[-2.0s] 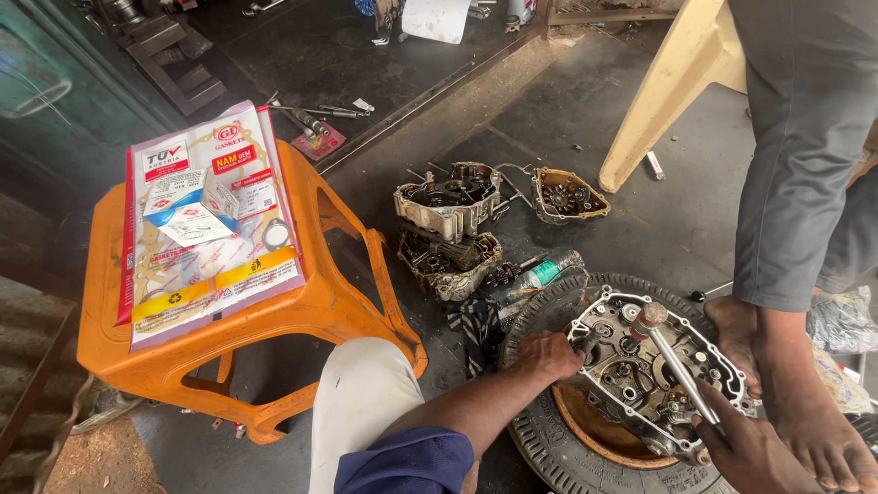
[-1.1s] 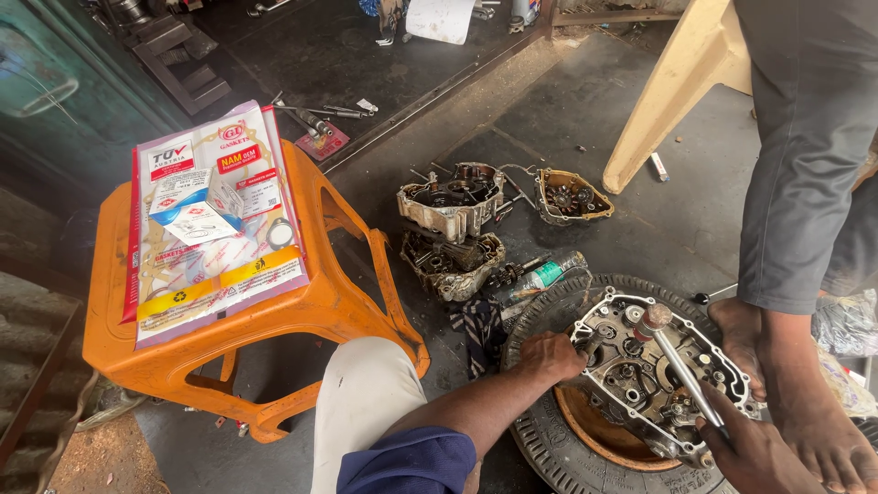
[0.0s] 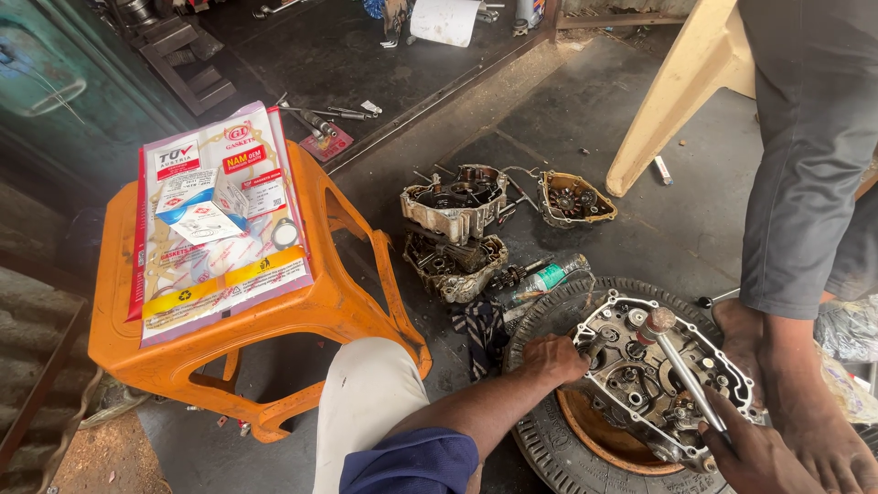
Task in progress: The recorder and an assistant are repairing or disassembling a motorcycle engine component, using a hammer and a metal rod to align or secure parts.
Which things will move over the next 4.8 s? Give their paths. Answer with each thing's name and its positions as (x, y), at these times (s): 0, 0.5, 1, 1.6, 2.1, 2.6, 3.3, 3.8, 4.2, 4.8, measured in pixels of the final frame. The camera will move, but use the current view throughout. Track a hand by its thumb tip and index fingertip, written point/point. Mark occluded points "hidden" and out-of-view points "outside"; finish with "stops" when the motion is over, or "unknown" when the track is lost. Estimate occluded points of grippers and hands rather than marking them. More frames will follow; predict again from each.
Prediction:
red-faced mallet with steel handle: (689, 377) (688, 376) (689, 375) (692, 376) (689, 374) (685, 375) (696, 385) (728, 377) (731, 366) (758, 355)
right hand: (712, 435)/(711, 392) (712, 435)/(710, 393) (710, 431)/(711, 388) (710, 433)/(713, 391) (710, 430)/(710, 390) (701, 430)/(706, 386) (710, 436)/(714, 390) (718, 424)/(729, 389) (723, 422)/(736, 382) (744, 412)/(760, 374)

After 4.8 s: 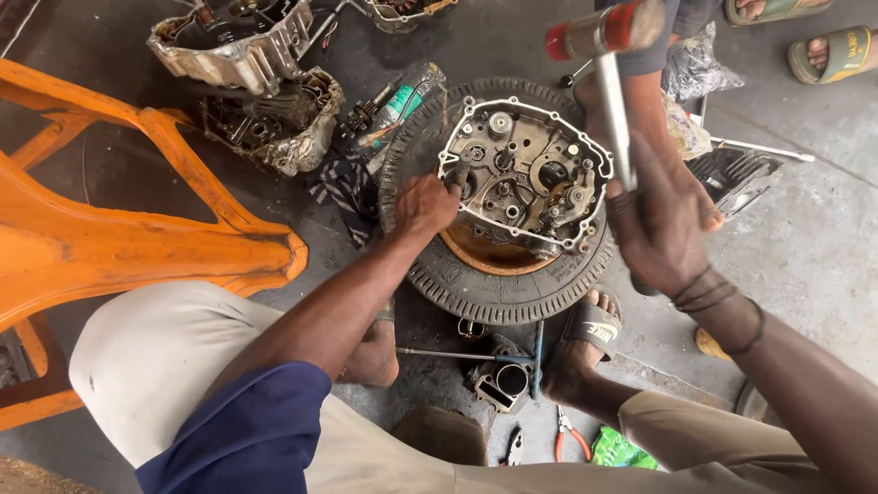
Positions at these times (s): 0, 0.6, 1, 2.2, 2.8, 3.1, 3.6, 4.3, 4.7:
red-faced mallet with steel handle: (617, 126) (607, 134) (616, 149) (572, 169) (571, 184) (583, 193) (585, 181) (566, 193) (568, 188)
open crankcase with bright rim: (523, 174) (522, 173) (526, 177) (533, 181) (528, 187) stops
right hand: (609, 193)/(620, 147) (608, 192)/(616, 147) (624, 199)/(625, 150) (603, 209)/(594, 171) (591, 225)/(583, 172) (605, 233)/(600, 185) (596, 227)/(599, 200) (587, 234)/(582, 215) (581, 229)/(579, 212)

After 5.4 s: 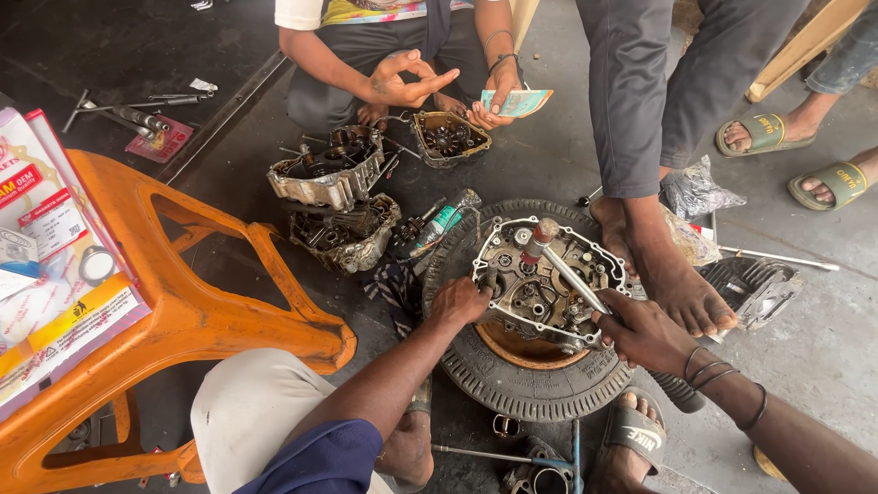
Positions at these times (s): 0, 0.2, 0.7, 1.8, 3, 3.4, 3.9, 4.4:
red-faced mallet with steel handle: (578, 283) (578, 282) (578, 281) (541, 283) (582, 286) (575, 275) (576, 278) (580, 283)
left hand: (490, 289)/(471, 301) (490, 289)/(471, 302) (490, 289)/(470, 299) (488, 291)/(474, 307) (478, 211)/(443, 158) (449, 151)/(351, 52) (294, 80)/(78, 49) (360, 111)/(199, 54)
right hand: (591, 316)/(590, 303) (595, 317)/(589, 306) (590, 316)/(590, 302) (569, 317)/(561, 286) (609, 333)/(599, 284) (601, 332)/(590, 279) (614, 330)/(592, 277) (616, 338)/(597, 285)

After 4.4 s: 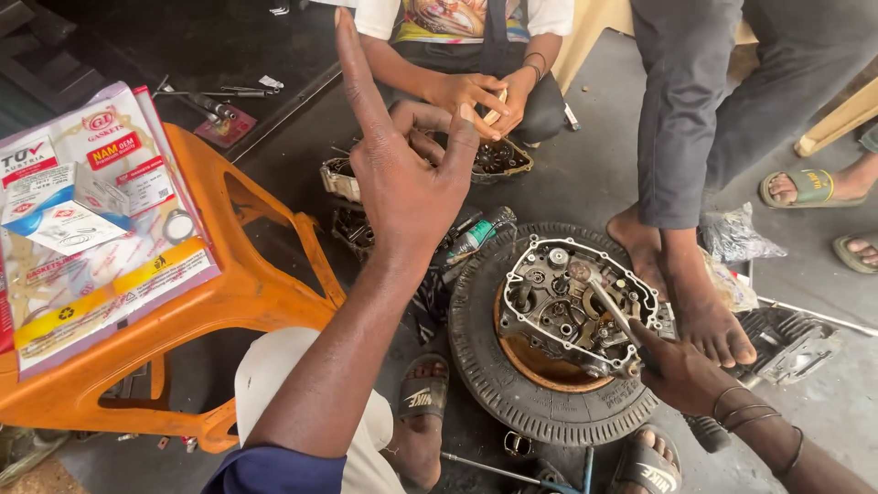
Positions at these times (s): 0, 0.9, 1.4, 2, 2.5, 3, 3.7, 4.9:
left hand: (457, 115)/(343, 47) (474, 116)/(365, 40) (389, 112)/(208, 60) (411, 133)/(296, 52) (438, 129)/(329, 46) (437, 136)/(338, 54) (473, 134)/(384, 32) (518, 278)/(504, 267)
right hand: (647, 373)/(633, 317) (648, 381)/(623, 326) (655, 379)/(627, 325) (652, 379)/(625, 329) (655, 380)/(628, 329) (653, 379)/(628, 330) (660, 379)/(633, 328) (658, 381)/(644, 345)

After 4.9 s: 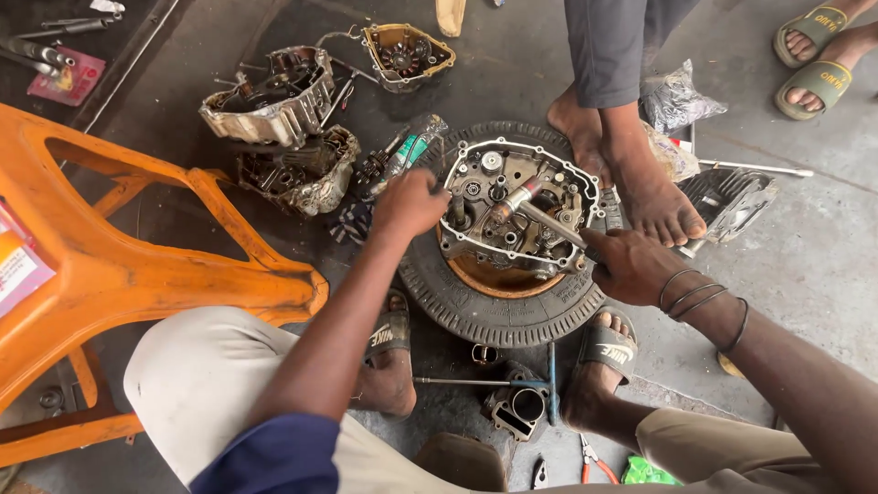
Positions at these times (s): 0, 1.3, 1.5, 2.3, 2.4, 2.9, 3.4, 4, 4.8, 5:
red-faced mallet with steel handle: (556, 226) (556, 228) (556, 231) (552, 224) (553, 223) (549, 199) (547, 200) (555, 185) (555, 189) (545, 195)
left hand: (446, 194)/(431, 184) (452, 195)/(438, 199) (458, 179)/(435, 193) (452, 186)/(433, 192) (451, 186)/(433, 192) (449, 188)/(430, 195) (453, 190)/(438, 203) (449, 189)/(433, 203) (448, 190)/(429, 197) (443, 192)/(431, 204)
right hand: (602, 269)/(585, 236) (597, 269)/(590, 240) (597, 272)/(591, 241) (594, 267)/(584, 231) (595, 267)/(585, 231) (579, 251)/(577, 246) (570, 243)/(567, 214) (574, 234)/(571, 194) stops

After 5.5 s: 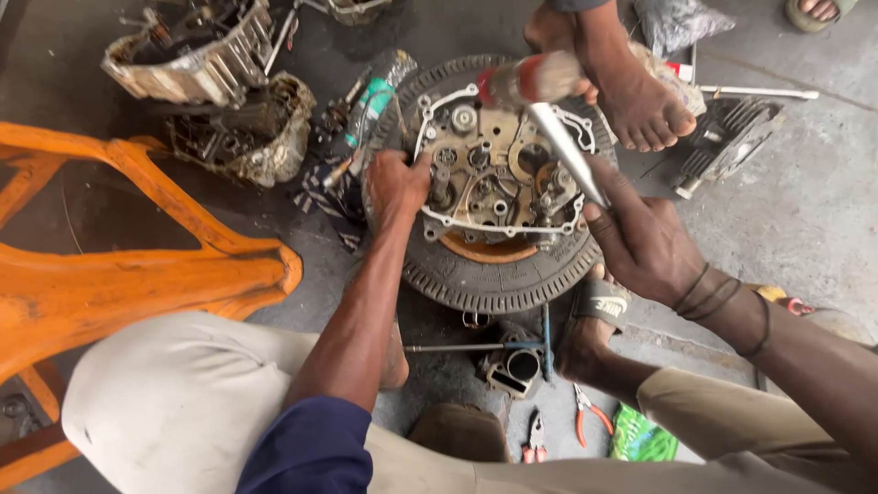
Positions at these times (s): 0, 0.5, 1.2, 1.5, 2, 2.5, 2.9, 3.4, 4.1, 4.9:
red-faced mallet with steel handle: (569, 154) (547, 178) (574, 166) (596, 146) (543, 183) (525, 135) (519, 125) (526, 136) (516, 151) (538, 192)
right hand: (585, 216)/(585, 158) (581, 227)/(579, 176) (585, 221)/(584, 166) (595, 209)/(600, 156) (571, 230)/(569, 191) (563, 173)/(556, 141) (556, 166)/(544, 121) (564, 171)/(553, 126) (557, 185)/(541, 137) (575, 269)/(568, 191)

